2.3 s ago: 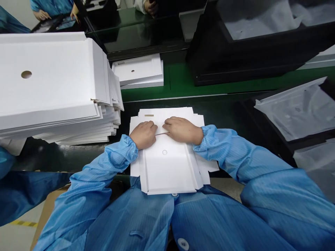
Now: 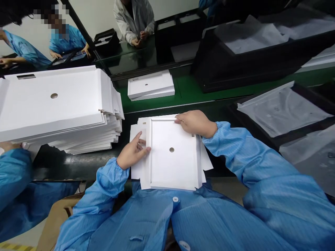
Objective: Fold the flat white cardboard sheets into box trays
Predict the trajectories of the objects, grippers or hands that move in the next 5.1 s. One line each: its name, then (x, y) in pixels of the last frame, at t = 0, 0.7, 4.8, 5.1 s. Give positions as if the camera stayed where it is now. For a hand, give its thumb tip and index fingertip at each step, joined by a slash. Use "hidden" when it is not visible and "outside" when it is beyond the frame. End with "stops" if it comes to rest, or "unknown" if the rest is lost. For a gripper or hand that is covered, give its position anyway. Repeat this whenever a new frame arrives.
white cardboard tray with round hole: (172, 150) (126, 126) hidden hidden
left hand: (149, 147)/(142, 131) (81, 162)/(84, 136) unknown
right hand: (177, 120)/(179, 123) (207, 123)/(198, 119) unknown

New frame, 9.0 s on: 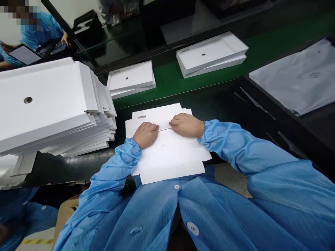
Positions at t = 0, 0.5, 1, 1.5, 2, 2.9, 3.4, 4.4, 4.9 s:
white die-cut cardboard sheet: (165, 148) (164, 146) (164, 147) (164, 146) (164, 147) (167, 152) (166, 154) (168, 159) (167, 158)
left hand: (158, 130)/(157, 130) (157, 131)/(157, 127) (157, 130)/(158, 126) (157, 131)/(158, 126) (144, 135)/(145, 129) (145, 139)/(143, 132) (146, 142)/(141, 133) (145, 142)/(139, 137) (143, 145)/(140, 137)
right hand: (170, 127)/(172, 127) (178, 128)/(174, 122) (180, 126)/(177, 119) (182, 127)/(179, 118) (181, 130)/(178, 122) (144, 144)/(141, 132) (145, 145)/(143, 134) (145, 148)/(145, 138) (144, 149)/(141, 136)

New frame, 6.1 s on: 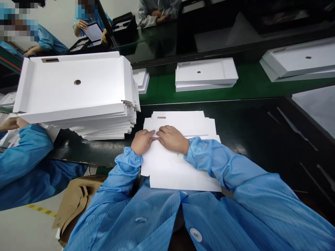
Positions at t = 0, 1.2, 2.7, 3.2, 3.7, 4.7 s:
white die-cut cardboard sheet: (181, 157) (180, 155) (173, 152) (173, 151) (173, 152) (181, 157)
left hand: (155, 138)/(155, 131) (153, 135)/(154, 136) (168, 133)/(168, 134) (167, 133)/(167, 133) (166, 133)/(165, 133) (157, 137)/(161, 137)
right hand: (157, 138)/(158, 135) (160, 136)/(159, 136) (197, 133)/(194, 131) (198, 131)/(196, 133) (194, 133)/(194, 135) (189, 137)/(188, 138)

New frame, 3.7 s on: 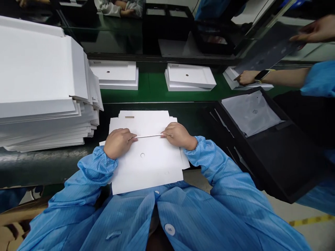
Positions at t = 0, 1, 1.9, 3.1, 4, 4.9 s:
white die-cut cardboard sheet: (143, 155) (150, 159) (156, 136) (143, 153) stops
left hand: (135, 137)/(134, 137) (126, 142)/(130, 142) unknown
right hand: (161, 135)/(161, 136) (157, 139)/(156, 140) (175, 134)/(181, 136) (154, 131)/(154, 127) (147, 133)/(149, 131) (145, 127)/(145, 122)

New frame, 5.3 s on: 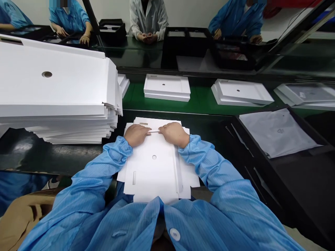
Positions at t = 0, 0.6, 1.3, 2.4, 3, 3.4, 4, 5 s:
left hand: (149, 133)/(150, 130) (149, 133)/(149, 131) (145, 131)/(145, 131) (144, 130)/(145, 131) (143, 128)/(143, 127) (141, 126)/(142, 125) (143, 130)/(145, 127) (146, 133)/(148, 130)
right hand: (159, 132)/(161, 132) (160, 133)/(162, 132) (166, 130)/(166, 126) (166, 143)/(173, 126) (171, 149)/(181, 130) (170, 162)/(174, 141) (170, 148)/(170, 134) (166, 134)/(167, 126)

